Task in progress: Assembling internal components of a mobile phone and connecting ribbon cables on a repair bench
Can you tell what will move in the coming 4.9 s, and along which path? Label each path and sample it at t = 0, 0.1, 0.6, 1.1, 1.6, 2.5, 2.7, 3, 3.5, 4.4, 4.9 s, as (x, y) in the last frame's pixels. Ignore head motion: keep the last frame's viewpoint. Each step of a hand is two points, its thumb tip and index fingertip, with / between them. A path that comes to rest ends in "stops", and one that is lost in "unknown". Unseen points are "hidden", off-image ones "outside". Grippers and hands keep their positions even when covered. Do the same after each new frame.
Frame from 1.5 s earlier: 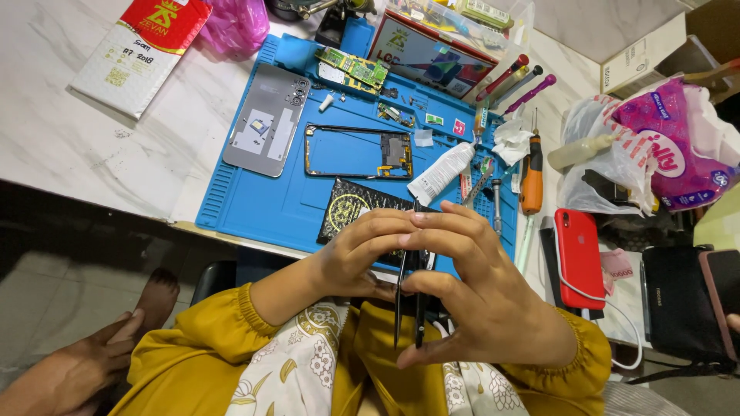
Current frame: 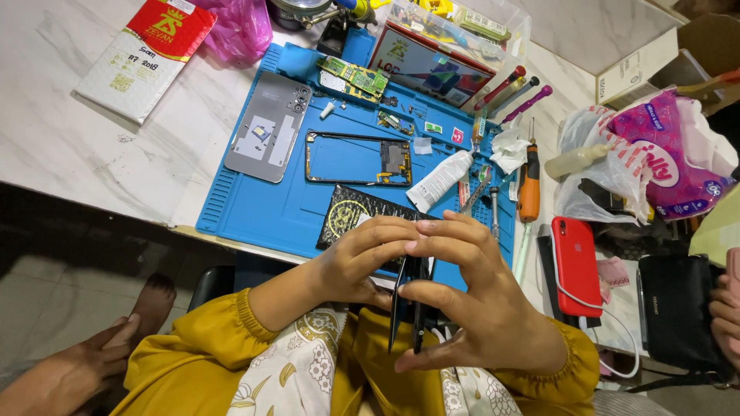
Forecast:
opened phone chassis with attached screen: (410, 295) (409, 295) (407, 254) (388, 231) (384, 235) (384, 242) (384, 242) (404, 252) (391, 219) (385, 231) (366, 231)
left hand: (390, 309)/(415, 246) (392, 309)/(416, 246) (410, 279)/(404, 226) (386, 258)/(380, 224) (381, 245)/(383, 242) (374, 252)/(381, 255) (373, 248)/(381, 252) (407, 267)/(387, 210) (407, 270)/(392, 199) (326, 264)/(327, 188) (322, 251)/(327, 196)
right hand: (393, 374)/(402, 293) (393, 374)/(402, 294) (417, 290)/(417, 281) (407, 270)/(412, 271) (424, 281)/(432, 293) (431, 297)/(436, 309) (428, 304)/(430, 314) (427, 316)/(467, 250) (397, 274)/(432, 189) (419, 269)/(422, 199) (403, 272)/(399, 204)

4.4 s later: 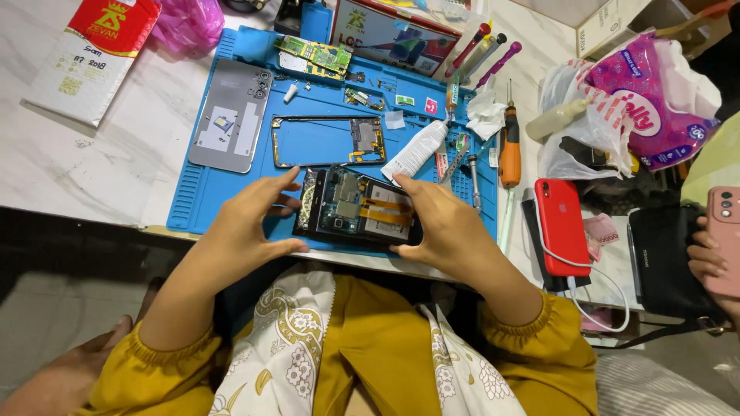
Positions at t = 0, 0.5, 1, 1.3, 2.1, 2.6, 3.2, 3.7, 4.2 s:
opened phone chassis with attached screen: (363, 209) (344, 211) (342, 209) (368, 212) (370, 210) stops
translucent blue protective film: hidden hidden hidden (308, 217) (329, 221) stops
left hand: (305, 249)/(296, 171) (300, 236)/(298, 179) (304, 222)/(295, 167) (290, 197)/(296, 185) (315, 213)/(316, 197) (313, 214)/(325, 188) (317, 211)/(328, 183) (321, 210)/(336, 182) (319, 210)/(334, 183)
right hand: (402, 244)/(395, 173) (388, 249)/(375, 181) (376, 247)/(381, 181) (381, 253)/(397, 189) (382, 254)/(399, 195) (383, 253)/(400, 195) (383, 253)/(400, 194) (386, 249)/(402, 193) (389, 249)/(403, 192)

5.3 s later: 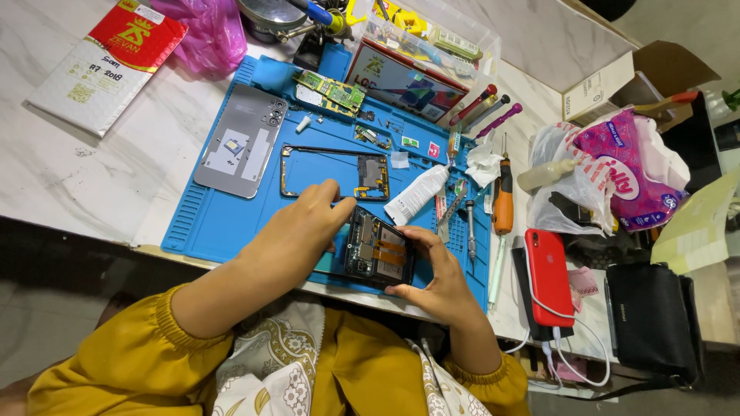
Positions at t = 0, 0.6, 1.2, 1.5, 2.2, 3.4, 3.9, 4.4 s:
translucent blue protective film: (331, 254) (329, 263) (327, 261) (331, 258) (333, 255) (170, 151) (144, 135) (141, 142)
left hand: (331, 243)/(347, 213) (333, 241)/(346, 225) (331, 238)/(347, 221) (332, 238)/(346, 224) (336, 236)/(340, 230) (139, 148)/(131, 134) (115, 145)/(99, 133) (306, 277)/(318, 205)

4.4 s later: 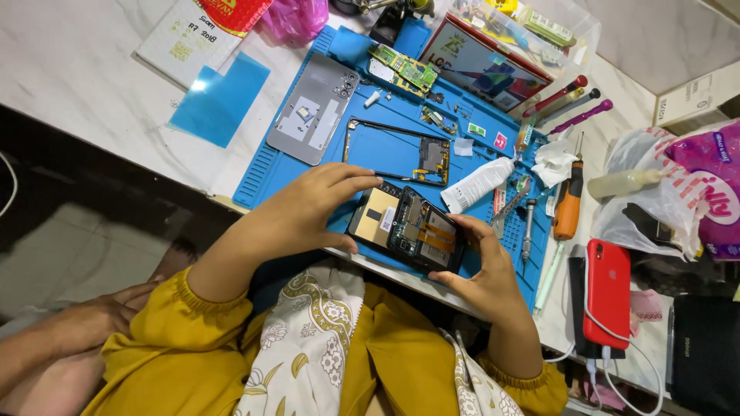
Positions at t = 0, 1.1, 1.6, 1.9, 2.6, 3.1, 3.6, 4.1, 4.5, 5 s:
opened phone chassis with attached screen: (419, 232) (402, 228) (399, 229) (399, 227) (401, 225) (401, 225) (402, 224) (410, 226) stops
left hand: (355, 250)/(378, 181) (351, 242)/(377, 172) (350, 244)/(377, 171) (349, 239)/(374, 171) (347, 227)/(370, 177) (346, 228)/(370, 179) (348, 228)/(371, 183) (355, 241)/(377, 184) stops
right hand: (431, 274)/(458, 220) (422, 268)/(436, 214) (416, 268)/(435, 214) (416, 264)/(437, 213) (416, 260)/(440, 212) (416, 260)/(443, 212) (413, 258)/(443, 211) (471, 262)/(486, 232) (456, 263)/(475, 234) (452, 272)/(471, 229)

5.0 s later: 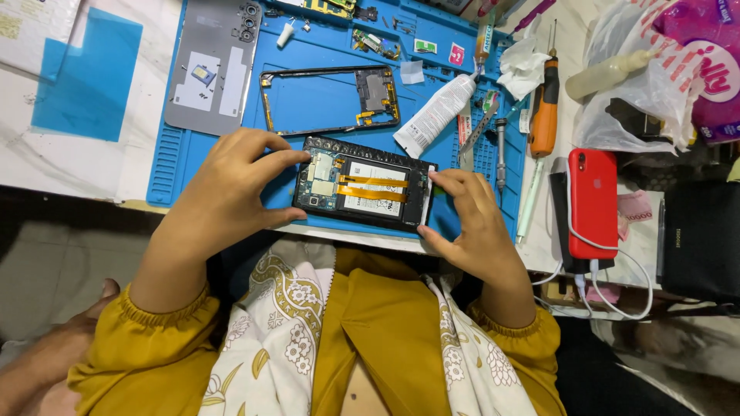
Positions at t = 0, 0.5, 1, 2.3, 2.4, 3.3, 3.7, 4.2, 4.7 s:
opened phone chassis with attached screen: (362, 187) (362, 190) (367, 182) (385, 149) (385, 150) (372, 188) stops
left hand: (301, 219)/(304, 155) (305, 220)/(312, 167) (315, 208)/(305, 169) (317, 137)/(313, 131) (317, 136)/(311, 133) (305, 205)/(298, 184) (307, 219)/(305, 171) (305, 219)/(306, 162) (312, 215)/(315, 163)
right hand: (419, 226)/(430, 176) (397, 234)/(406, 180) (406, 226)/(411, 191) (429, 168)/(436, 162) (429, 168)/(436, 162) (400, 228)/(409, 189) (399, 231)/(404, 181) (396, 233)/(405, 178) (401, 230)/(417, 175)

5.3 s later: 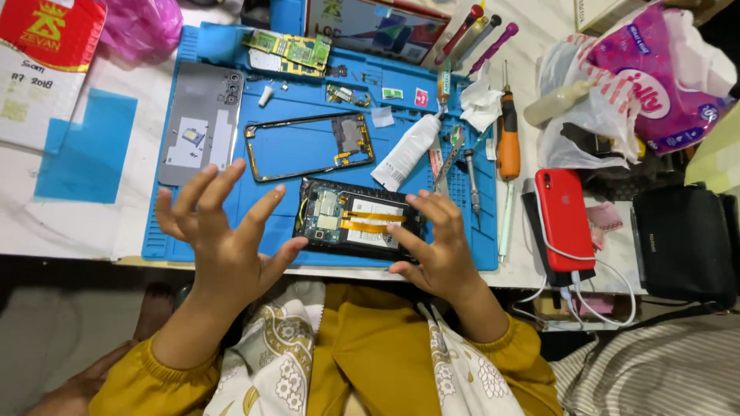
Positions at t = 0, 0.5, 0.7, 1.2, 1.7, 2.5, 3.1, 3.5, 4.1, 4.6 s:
left hand: (306, 240)/(283, 195) (103, 236)/(109, 222) (52, 265)/(61, 251) (46, 254)/(34, 237) (51, 255)/(45, 239) (58, 250)/(52, 226) (66, 240)/(73, 216) (264, 198)/(261, 181) (302, 234)/(302, 209) (302, 236)/(305, 202)
right hand: (391, 272)/(389, 227) (473, 241)/(477, 244) (481, 227)/(489, 236) (370, 208)/(353, 202) (349, 223)/(341, 224) (331, 201)/(309, 195) (321, 192)/(303, 195) (320, 191)/(301, 196) (325, 188)/(318, 194) (320, 189)/(316, 193)

